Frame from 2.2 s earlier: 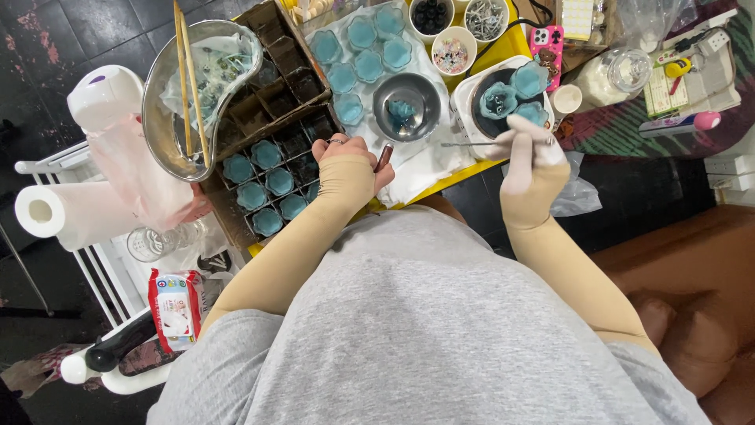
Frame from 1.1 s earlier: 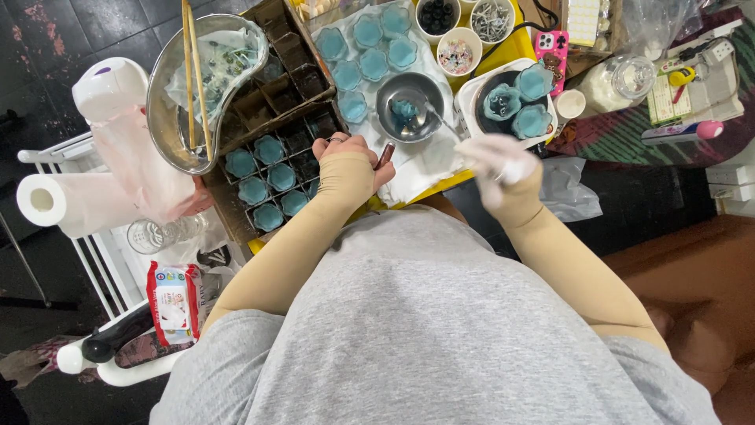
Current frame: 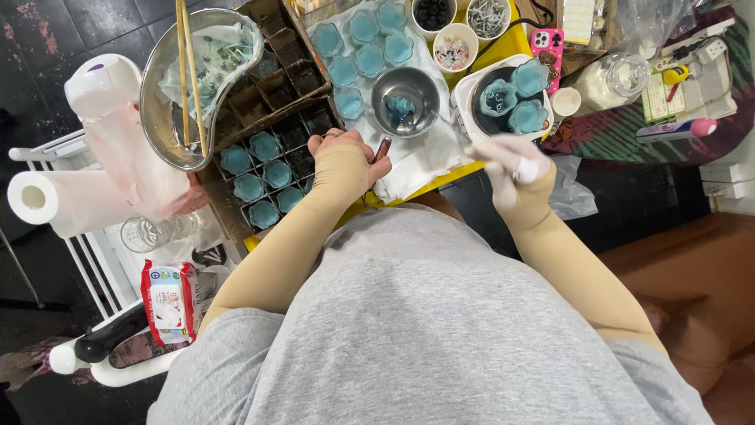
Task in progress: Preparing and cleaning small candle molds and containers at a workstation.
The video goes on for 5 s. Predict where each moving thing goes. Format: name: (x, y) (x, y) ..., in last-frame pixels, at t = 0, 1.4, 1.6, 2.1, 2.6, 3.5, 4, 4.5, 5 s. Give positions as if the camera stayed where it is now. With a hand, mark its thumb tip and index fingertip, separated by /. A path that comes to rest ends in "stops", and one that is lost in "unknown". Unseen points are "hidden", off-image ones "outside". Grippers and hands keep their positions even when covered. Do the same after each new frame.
long metal spatula: (470, 144) (439, 166) (439, 164) (449, 168) (471, 160) (481, 161) (616, 100) (637, 85) (641, 80)
flower-shaped glass candle holder: (530, 78) (530, 78) (530, 78) (530, 78) (530, 78) (530, 78) (530, 78) (530, 78) (486, 83)
left hand: (386, 165)/(366, 173) (390, 166)/(373, 173) (389, 167)/(372, 174) (390, 166)/(373, 174) (392, 166)/(375, 174) (392, 166)/(373, 177) (399, 161)/(367, 156) (462, 96)/(482, 73) (463, 98)/(473, 103)
right hand: (482, 158)/(475, 147) (441, 201)/(435, 189) (446, 195)/(434, 184) (456, 200)/(454, 195) (495, 185)/(486, 178) (502, 184)/(495, 173) (687, 122)/(648, 109) (723, 82)/(686, 77) (749, 71)/(705, 63)

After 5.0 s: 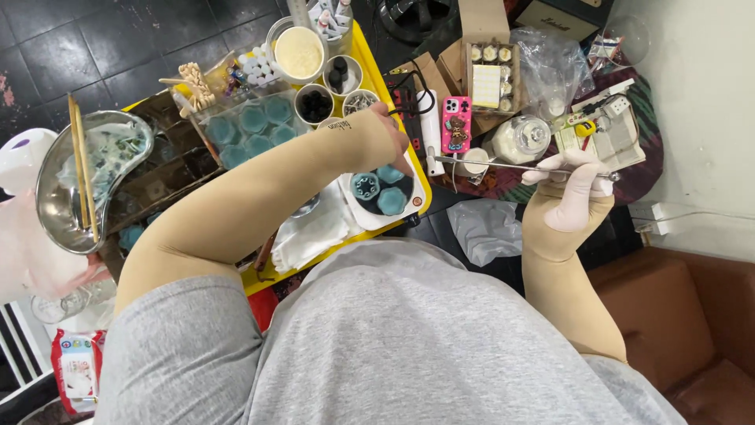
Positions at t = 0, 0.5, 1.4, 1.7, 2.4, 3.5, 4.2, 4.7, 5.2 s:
long metal spatula: (521, 168) (523, 168) (417, 196) (345, 235) (317, 249) (321, 247) (342, 244) (342, 248) (318, 249)
flower-shaped glass candle holder: (392, 172) (399, 166) (298, 231) (270, 254) (274, 248) (273, 245) (279, 248) (281, 248) (284, 252)
left hand: (388, 170)/(400, 173) (376, 168)/(401, 160) (341, 229)/(321, 191) (328, 233)/(302, 208) (327, 238)/(305, 204) (329, 229)/(306, 202) (333, 233)/(312, 203) (334, 234)/(313, 202) (336, 240)/(320, 207)
right hand: (596, 168)/(566, 158) (595, 164)/(565, 157) (474, 171)/(442, 185) (374, 238)/(356, 224) (322, 259)/(307, 258) (335, 245)/(322, 245) (358, 248)/(349, 245) (351, 257)/(343, 257) (329, 255)/(322, 250)

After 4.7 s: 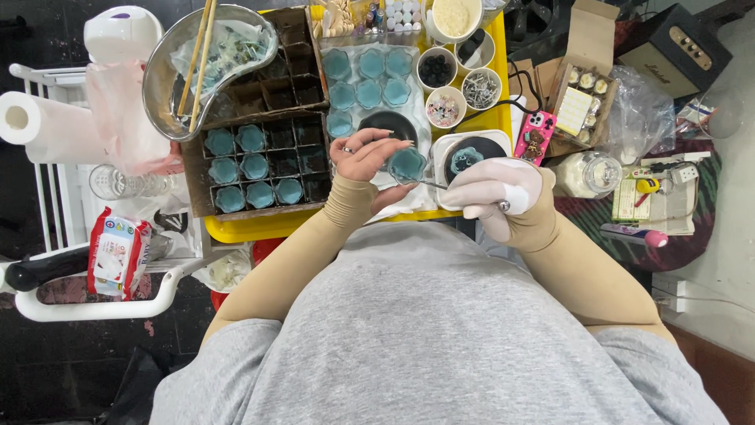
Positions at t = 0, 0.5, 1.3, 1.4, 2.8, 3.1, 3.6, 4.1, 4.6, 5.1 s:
long metal spatula: (453, 190) (436, 180) (443, 175) (435, 174) (431, 146) (436, 142) (419, 143) (409, 146) (415, 158) (437, 165)
flower-shaped glass candle holder: (406, 165) (407, 171) (407, 177) (405, 173) hidden hidden hidden hidden (381, 122) (373, 126)
left hand: (410, 187)/(406, 147) (410, 193)/(410, 154) (407, 201)/(411, 160) (405, 199)/(410, 154) (363, 133)/(366, 133) (367, 123)/(364, 132) (359, 118)/(359, 127) (360, 123)/(365, 129) (363, 129)/(375, 112) (372, 149)/(381, 113)
right hand: (459, 201)/(449, 199) (448, 189)/(436, 184) (457, 183)/(445, 179) (439, 184)/(432, 176) (449, 144)/(436, 145) (462, 139)/(444, 137) (430, 140)/(418, 133) (413, 146)/(402, 138) (425, 166)/(413, 157) (457, 172)/(443, 165)

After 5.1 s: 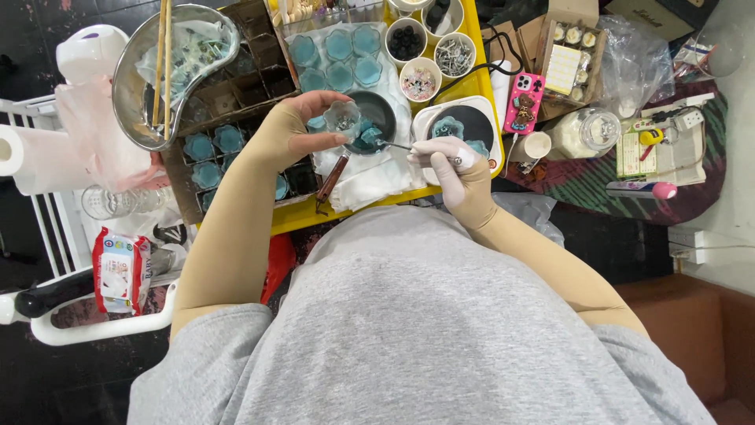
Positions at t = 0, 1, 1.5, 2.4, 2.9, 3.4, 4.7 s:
long metal spatula: (413, 150) (386, 167) (397, 158) (400, 171) (395, 176) (403, 183) (567, 170)
flower-shaped glass candle holder: (342, 119) (352, 134) (329, 149) (312, 127) (307, 124) (307, 123) (447, 108)
left hand: (345, 143)/(349, 105) (359, 156)/(353, 118) (337, 168)/(341, 127) (332, 150)/(326, 113) (331, 146)/(323, 108) (328, 143)/(319, 104) (418, 144)/(440, 108)
right hand: (434, 154)/(419, 150) (385, 189)/(372, 177) (410, 180)/(396, 175) (411, 204)/(399, 196) (404, 211)/(391, 197) (414, 218)/(401, 206) (636, 216)/(613, 202)

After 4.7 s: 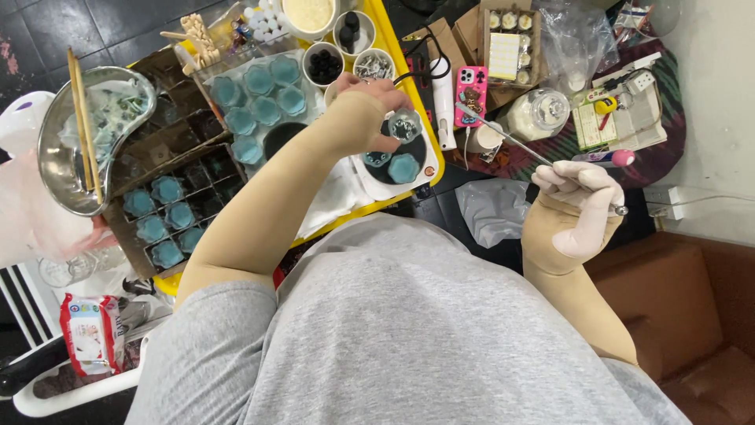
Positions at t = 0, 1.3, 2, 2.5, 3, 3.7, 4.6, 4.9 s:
long metal spatula: (537, 157) (530, 158) (544, 154) (518, 127) (431, 162) (366, 187) (355, 216) (378, 206)
flower-shaped glass candle holder: (403, 168) (403, 168) (395, 185) (344, 177) (319, 176) (301, 195) (272, 195) (277, 199)
left hand: (392, 152)/(407, 114) (376, 195)/(396, 171) (386, 204)/(400, 169) (374, 189)/(357, 146) (371, 188)/(342, 151) (369, 194)/(345, 167) (357, 191)/(330, 159) (362, 197)/(338, 164)
right hand: (608, 193)/(585, 183) (604, 188)/(578, 179) (620, 190)/(595, 179) (601, 141)/(572, 138) (487, 155)/(461, 151) (385, 191)/(376, 193) (367, 237)/(358, 237) (390, 222)/(382, 222)

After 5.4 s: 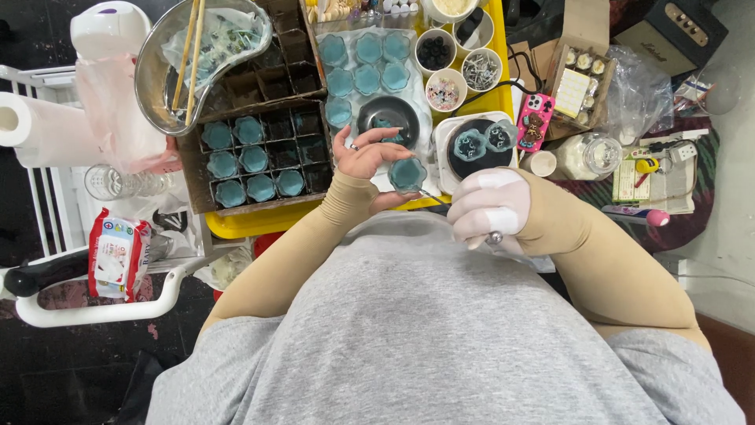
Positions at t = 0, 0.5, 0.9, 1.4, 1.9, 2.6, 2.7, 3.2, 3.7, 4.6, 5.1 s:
long metal spatula: (453, 209) (462, 204) (443, 203) (436, 175) (430, 164) (427, 160) (430, 153) (428, 168) (434, 164) (437, 119) (425, 161)
flower-shaped glass candle holder: (407, 174) (411, 183) (413, 177) (408, 174) (398, 176) (398, 175) (398, 174) (394, 170) (392, 167) (389, 158) (396, 164)
left hand: (416, 201)/(406, 159) (417, 210)/(413, 169) (421, 202)/(416, 165) (418, 201)/(409, 162) (408, 203)/(400, 163) (406, 204)/(401, 164) (406, 203)/(401, 164) (405, 195)/(394, 156) (405, 193)/(395, 153) (400, 182)/(388, 146) (404, 185)/(396, 150)
right hand: (476, 245)/(463, 237) (479, 222)/(473, 228) (450, 225)/(448, 222) (445, 186)/(440, 184) (438, 166)/(436, 172) (435, 171)/(429, 173) (436, 159)/(432, 164) (439, 177)/(430, 179) (439, 178)/(435, 178) (451, 103)/(442, 105) (437, 166)/(431, 167)

